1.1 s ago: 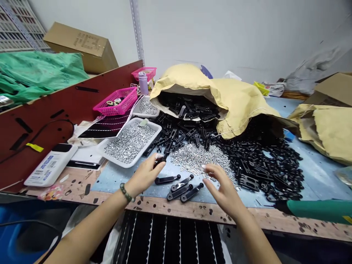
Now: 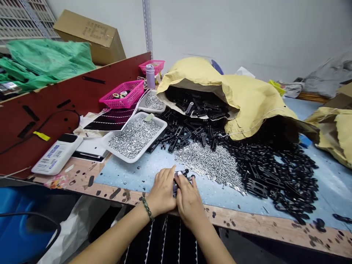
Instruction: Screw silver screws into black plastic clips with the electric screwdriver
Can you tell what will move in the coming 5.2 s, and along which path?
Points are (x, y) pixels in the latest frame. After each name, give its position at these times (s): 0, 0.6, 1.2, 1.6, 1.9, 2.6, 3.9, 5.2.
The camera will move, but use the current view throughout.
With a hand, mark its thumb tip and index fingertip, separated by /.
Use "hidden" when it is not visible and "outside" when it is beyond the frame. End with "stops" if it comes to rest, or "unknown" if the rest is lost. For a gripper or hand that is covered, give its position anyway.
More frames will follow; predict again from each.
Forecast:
bunch of black plastic clips: (179, 182) (86, 232) hidden hidden hidden hidden hidden hidden
black plastic clip: hidden hidden hidden (182, 163) (197, 177) (197, 192) (180, 172) (172, 181)
left hand: (177, 190)/(179, 168) (84, 246)/(100, 210) (134, 210)/(140, 196) (184, 161)/(185, 157) (187, 170)/(185, 170) (195, 188)/(194, 185) (181, 181)/(185, 174) (173, 185)/(180, 184)
right hand: (180, 190)/(176, 173) (192, 190)/(195, 176) (172, 149)/(173, 144) (188, 169)/(186, 169) (244, 143)/(245, 141) (204, 181)/(205, 176) (192, 179)/(189, 171) (184, 189)/(179, 187)

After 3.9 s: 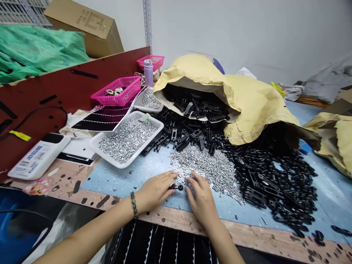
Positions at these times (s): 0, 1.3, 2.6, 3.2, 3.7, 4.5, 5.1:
black plastic clip: (174, 187) (167, 195) (167, 201) stops
black plastic clip: hidden hidden (173, 153) (181, 163) (178, 172) (180, 194) (174, 185)
left hand: (176, 190)/(180, 182) (167, 193)/(175, 192) (181, 146)/(180, 150) (189, 165)/(187, 164) (186, 175)/(182, 178) (180, 192)/(186, 193) (170, 181)/(176, 182)
right hand: (188, 187)/(185, 178) (179, 198)/(173, 196) (218, 143)/(215, 142) (191, 161)/(191, 159) (188, 173)/(187, 176) (191, 202)/(185, 197) (184, 192)/(179, 187)

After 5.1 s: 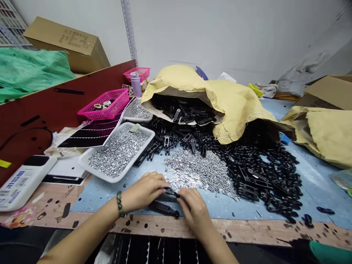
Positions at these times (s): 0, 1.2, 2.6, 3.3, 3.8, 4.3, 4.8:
black plastic clip: (170, 192) (172, 201) (169, 202) (171, 199) (171, 200) (171, 200) (158, 182)
left hand: (165, 190)/(171, 189) (171, 195)/(176, 197) (168, 198)/(173, 198) (169, 196)/(174, 196) (169, 195)/(175, 196) (168, 198)/(172, 198) (155, 182)/(161, 180)
right hand: (181, 198)/(175, 194) (184, 208)/(178, 205) (181, 209)/(175, 206) (181, 208)/(175, 204) (180, 210)/(175, 208) (181, 208)/(176, 205) (170, 188)/(166, 183)

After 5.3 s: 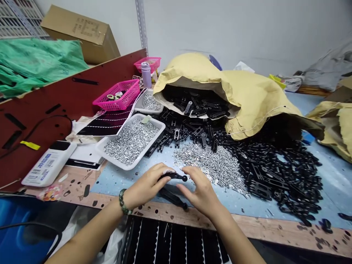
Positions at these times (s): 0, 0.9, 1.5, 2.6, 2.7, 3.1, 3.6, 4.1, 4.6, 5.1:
black plastic clip: (174, 175) (179, 189) (179, 190) (177, 186) (178, 186) (176, 184) stops
left hand: (171, 177)/(178, 174) (180, 187)/(184, 187) (178, 186)/(182, 186) (178, 180)/(183, 182) (178, 181)/(182, 183) (172, 179)/(177, 174) (166, 193)/(171, 189) (163, 193)/(169, 190) (166, 195)/(172, 179) (161, 166)/(162, 155)
right hand: (182, 182)/(180, 172) (188, 194)/(186, 195) (187, 195)/(184, 195) (186, 192)/(182, 191) (186, 192)/(183, 191) (186, 201)/(188, 197) (185, 206)/(179, 203) (185, 208)/(179, 204) (175, 175)/(177, 161) (168, 156)/(167, 151)

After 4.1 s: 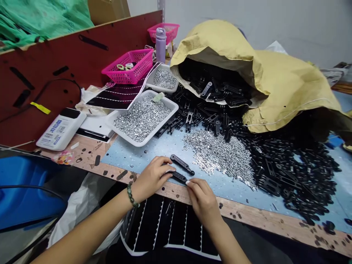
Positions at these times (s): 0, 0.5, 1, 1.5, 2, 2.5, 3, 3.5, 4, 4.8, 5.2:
black plastic clip: hidden hidden (181, 132) (187, 141) (198, 137) (199, 146) (195, 160) (190, 159) stops
black plastic clip: hidden hidden hidden hidden hidden hidden hidden hidden hidden (208, 141) (188, 134)
left hand: (171, 173)/(177, 170) (174, 175)/(181, 161) (172, 146)/(173, 136) (187, 141)/(184, 145) (200, 143)/(201, 144) (198, 148)/(194, 152) (192, 159)/(194, 159) (189, 158)/(193, 159) (191, 158)/(193, 160) (203, 145)/(209, 141) (194, 137)/(189, 139)
right hand: (191, 189)/(185, 185) (185, 158)/(189, 144) (178, 138)/(177, 133) (242, 132)/(239, 129) (208, 140)/(208, 137) (201, 149)/(200, 149) (197, 166)/(198, 160) (196, 165)/(194, 161) (197, 165)/(195, 163) (218, 146)/(213, 135) unknown

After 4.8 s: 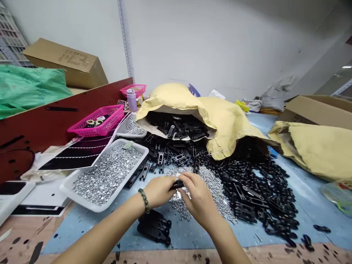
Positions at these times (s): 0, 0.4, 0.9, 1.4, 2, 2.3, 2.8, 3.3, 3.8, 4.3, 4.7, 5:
black plastic clip: (177, 185) (159, 180) (167, 174) (168, 180) (167, 197) (166, 204) (166, 207) (163, 198) (162, 210) (162, 209) (161, 207) (160, 206)
left hand: (174, 190)/(180, 182) (165, 183)/(162, 184) (175, 177)/(170, 178) (174, 183)/(170, 183) (171, 202)/(164, 200) (172, 208)/(163, 210) (168, 208)/(160, 210) (163, 199)/(165, 200) (161, 205)/(166, 206) stops

